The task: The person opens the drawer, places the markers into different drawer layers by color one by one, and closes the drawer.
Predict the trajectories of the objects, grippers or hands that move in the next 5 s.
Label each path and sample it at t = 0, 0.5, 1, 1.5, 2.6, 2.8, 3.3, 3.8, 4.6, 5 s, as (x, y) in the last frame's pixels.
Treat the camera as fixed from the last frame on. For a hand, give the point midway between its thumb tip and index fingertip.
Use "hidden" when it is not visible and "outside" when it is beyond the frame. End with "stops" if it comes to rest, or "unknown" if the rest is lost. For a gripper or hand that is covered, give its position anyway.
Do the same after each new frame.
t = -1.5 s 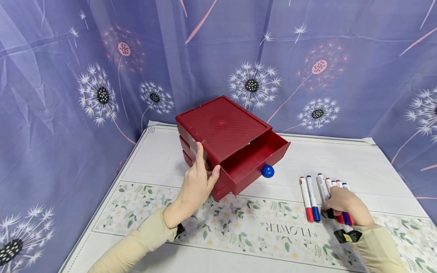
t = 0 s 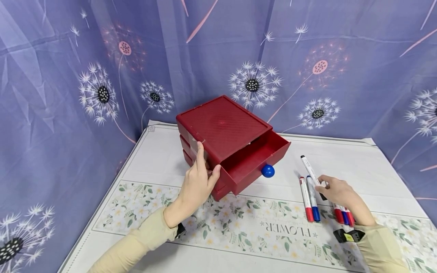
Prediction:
black-capped white marker: (313, 177) (312, 174) (310, 172) (309, 170) (306, 162) (306, 162) (308, 157) (311, 153) (307, 152) (308, 149)
right hand: (319, 187) (317, 182) (315, 181) (314, 178) (314, 169) (314, 169) (316, 168) (320, 164) (319, 161) (321, 156)

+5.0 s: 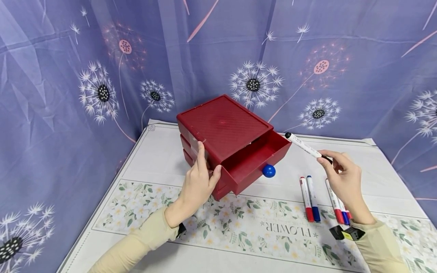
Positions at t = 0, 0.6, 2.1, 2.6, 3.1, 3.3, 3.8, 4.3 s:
black-capped white marker: (309, 149) (306, 147) (294, 143) (271, 149) (259, 152) (254, 156) (247, 158) (247, 158)
right hand: (322, 156) (323, 151) (322, 133) (298, 136) (290, 140) (289, 140) (295, 145) (288, 155)

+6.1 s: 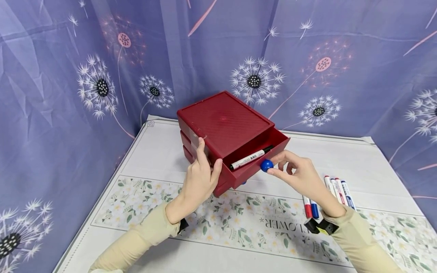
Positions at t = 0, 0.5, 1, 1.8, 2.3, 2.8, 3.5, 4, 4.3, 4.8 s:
top red drawer with blue knob: (255, 157) (253, 156) (253, 155) (251, 154) (250, 154) (248, 153) stops
right hand: (273, 169) (270, 166) (268, 164) (266, 163) (263, 160) (261, 157) (257, 155) (256, 154) (256, 155) (252, 165)

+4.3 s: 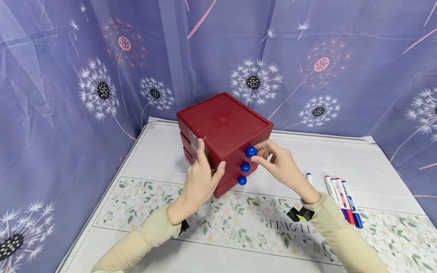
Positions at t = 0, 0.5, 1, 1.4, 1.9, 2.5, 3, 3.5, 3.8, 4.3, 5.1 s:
right hand: (255, 155) (251, 165) (249, 167) (248, 168) (248, 168) (251, 172) stops

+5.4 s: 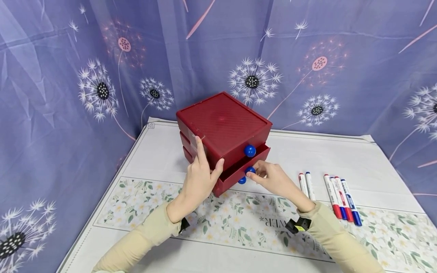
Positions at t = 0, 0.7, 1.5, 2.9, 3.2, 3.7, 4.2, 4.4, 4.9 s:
red-capped white marker: (305, 191) (305, 191) (305, 191) (305, 191) (305, 191) (305, 191) (305, 201) (301, 198) (298, 194)
right hand: (252, 175) (256, 178) (261, 184) (288, 188) (295, 184) (302, 182) (304, 180) (305, 183) (302, 197)

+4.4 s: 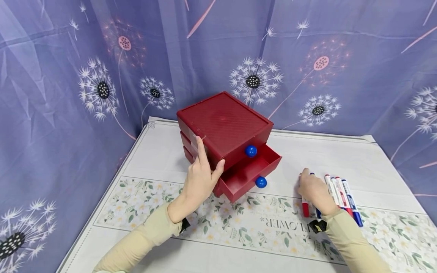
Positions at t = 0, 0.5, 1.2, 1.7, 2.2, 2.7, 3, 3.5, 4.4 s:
red-capped white marker: (305, 199) (301, 195) (295, 178) (294, 166) (292, 160) (295, 150) (287, 153) (283, 157) (273, 160)
right hand: (306, 183) (302, 198) (298, 181) (294, 165) (292, 160) (296, 152) (290, 155) (287, 158) (282, 153)

